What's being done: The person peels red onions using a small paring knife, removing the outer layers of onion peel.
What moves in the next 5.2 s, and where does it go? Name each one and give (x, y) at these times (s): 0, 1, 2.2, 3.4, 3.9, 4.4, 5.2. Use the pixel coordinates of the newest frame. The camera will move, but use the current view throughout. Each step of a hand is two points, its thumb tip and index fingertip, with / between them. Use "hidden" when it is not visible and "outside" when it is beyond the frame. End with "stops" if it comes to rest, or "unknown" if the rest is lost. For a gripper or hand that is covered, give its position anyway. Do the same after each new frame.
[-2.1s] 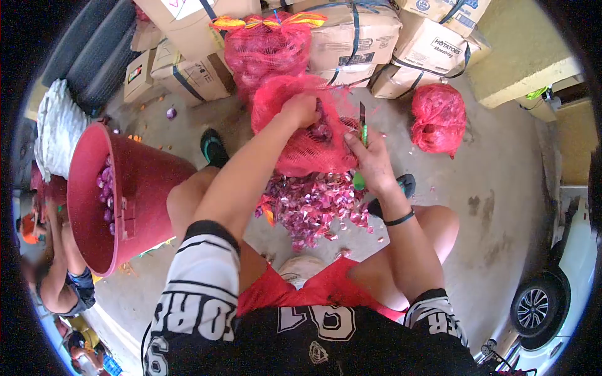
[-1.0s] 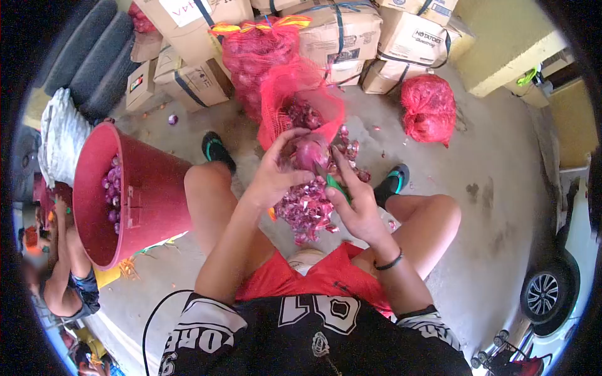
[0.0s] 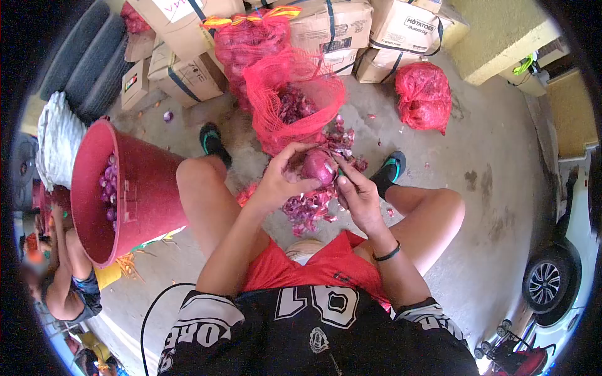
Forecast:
green-handled paring knife: (340, 174) (361, 162) (343, 173) (362, 172) (360, 175) (355, 168) (331, 175)
red onion: (318, 166) (309, 164) (308, 160) (322, 163) (319, 167) (316, 177) (306, 161)
left hand: (318, 182)/(317, 148) (306, 177)/(302, 146) (303, 170)/(300, 140) (319, 165)/(323, 141) (323, 183)/(320, 148) (322, 195)/(321, 163) (314, 173)/(307, 144)
right hand: (340, 179)/(336, 157) (356, 163)/(359, 147) (349, 171)/(337, 152) (346, 175)/(343, 171) (343, 178)/(350, 159) (345, 172)/(351, 164) (331, 182)/(331, 153)

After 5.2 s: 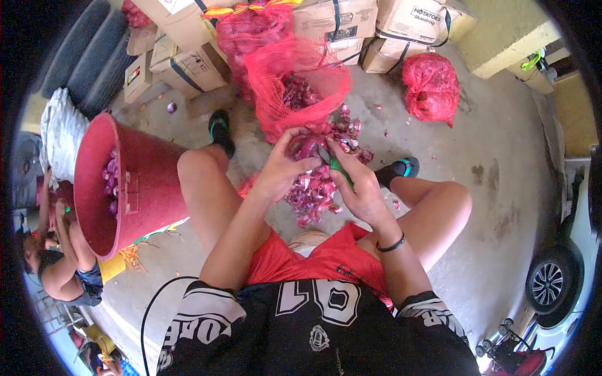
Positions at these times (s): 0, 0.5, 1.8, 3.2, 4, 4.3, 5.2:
green-handled paring knife: (335, 164) (359, 153) (356, 153) (345, 188) (341, 176) (340, 174) (341, 166)
left hand: (318, 162)/(310, 132) (304, 157)/(313, 136) (307, 156)/(314, 131) (312, 170)/(312, 133) (306, 159)/(302, 127) (299, 150)/(315, 135) (303, 151)/(315, 137)
right hand: (335, 172)/(335, 142) (358, 154)/(357, 136) (351, 162)/(361, 129) (339, 173)/(332, 156) (337, 177)/(332, 147) (337, 178)/(335, 144) (340, 171)/(337, 147)

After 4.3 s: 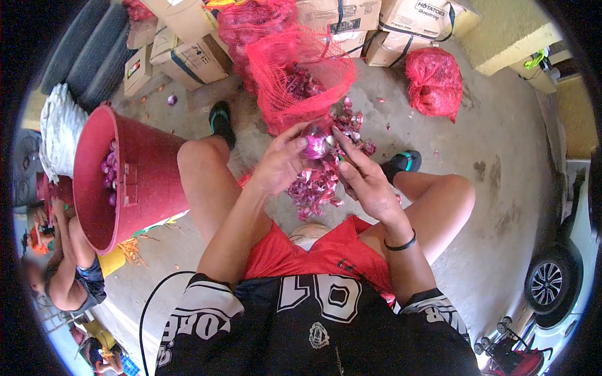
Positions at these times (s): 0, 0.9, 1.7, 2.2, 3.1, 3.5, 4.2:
green-handled paring knife: (343, 164) (345, 156) (364, 150) (345, 154) (336, 160) (339, 152) (335, 160)
left hand: (302, 139)/(318, 124) (306, 140)/(319, 126) (323, 164)/(323, 126) (319, 160)/(315, 122) (322, 161)/(308, 119) (325, 163)/(313, 119) (312, 154)/(312, 123)
right hand: (340, 167)/(338, 134) (344, 161)/(341, 136) (368, 148)/(365, 127) (342, 165)/(338, 140) (333, 167)/(339, 132) (339, 161)/(338, 134) (330, 168)/(340, 129)

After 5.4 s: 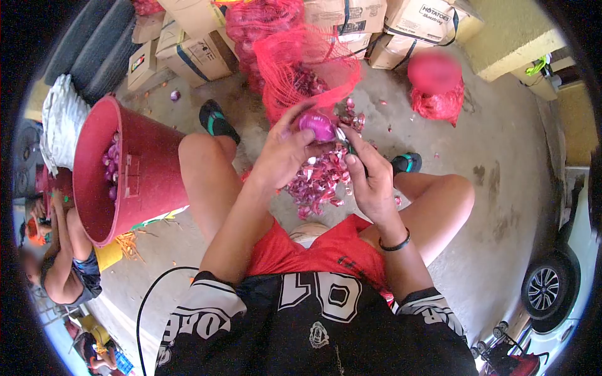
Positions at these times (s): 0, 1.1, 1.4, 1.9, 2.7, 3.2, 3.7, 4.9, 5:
green-handled paring knife: (350, 149) (351, 153) (349, 155) (354, 149) (349, 159) (370, 145) (347, 152) stops
red onion: (317, 128) (323, 131) (322, 131) (323, 140) (319, 150) (322, 143) (320, 138) (324, 131) (325, 133)
left hand: (311, 131)/(316, 107) (328, 155)/(323, 108) (326, 150)/(325, 112) (324, 158)/(329, 115) (318, 154)/(326, 130) (321, 160)/(327, 119) (334, 157)/(322, 113) (320, 140)/(320, 113) (324, 143)/(321, 114)
right hand: (347, 157)/(346, 129) (347, 165)/(354, 128) (346, 166)/(348, 128) (354, 155)/(352, 128) (348, 170)/(342, 143) (368, 152)/(371, 127) (347, 164)/(348, 132) (341, 163)/(350, 126) (345, 160)/(350, 126)

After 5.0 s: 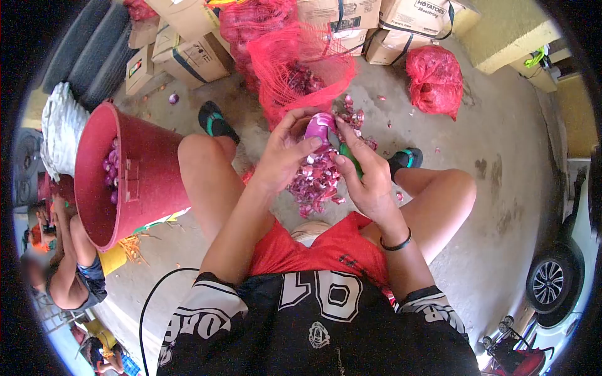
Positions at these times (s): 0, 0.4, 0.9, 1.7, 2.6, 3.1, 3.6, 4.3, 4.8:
green-handled paring knife: (343, 149) (366, 135) (386, 137) (348, 151) (342, 147) (335, 148) (326, 150) (338, 145) (334, 157)
red onion: (320, 131) (324, 137) (279, 133) hidden hidden hidden hidden hidden hidden
red onion: hidden hidden hidden hidden (323, 72) (296, 113) (300, 133) (309, 140) (306, 130)
left hand: (318, 140)/(315, 112) (314, 144)/(320, 113) (270, 142)/(281, 107) (322, 75)/(321, 66) (319, 79)/(321, 62) (299, 133)/(286, 93) (304, 153)/(293, 112) (315, 154)/(307, 119) (301, 144)/(304, 115)
right hand: (340, 157)/(344, 122) (362, 142)/(363, 118) (382, 142)/(380, 121) (344, 156)/(337, 134) (344, 156)/(340, 134) (331, 160)/(335, 125) (320, 159)/(325, 124) (335, 151)/(334, 132) (342, 151)/(324, 139)

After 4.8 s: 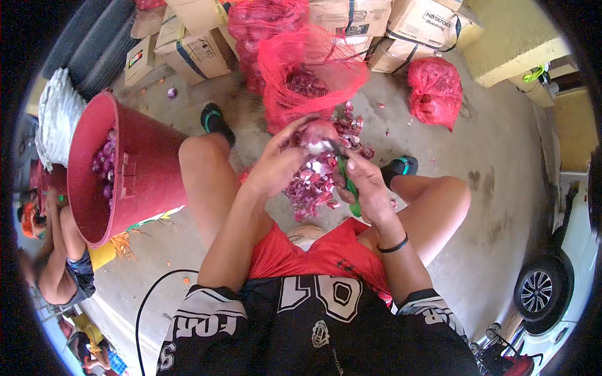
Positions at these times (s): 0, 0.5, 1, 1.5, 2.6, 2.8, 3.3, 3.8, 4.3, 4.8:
green-handled paring knife: (343, 166) (382, 156) (330, 162) (357, 152) (391, 141) (345, 163) (342, 166) (359, 161) (345, 168) (358, 168)
red onion: (316, 137) (322, 155) (310, 142) (314, 148) (314, 148) (314, 149) (317, 156) (321, 153) (317, 157) (311, 146)
left hand: (312, 151)/(314, 121) (316, 169)/(319, 129) (317, 157)/(298, 127) (316, 167)/(306, 127) (302, 142)/(313, 127) (306, 142)/(309, 129) (313, 150)/(312, 136) (315, 163)/(313, 133) (321, 168)/(314, 132) (314, 157)/(311, 124)
right hand: (353, 161)/(334, 147) (385, 137)/(375, 127) (327, 170)/(335, 134) (354, 157)/(351, 134) (386, 144)/(387, 127) (344, 171)/(352, 139) (337, 175)/(344, 139) (356, 171)/(354, 146) (343, 175)/(343, 142) (362, 162)/(353, 138)

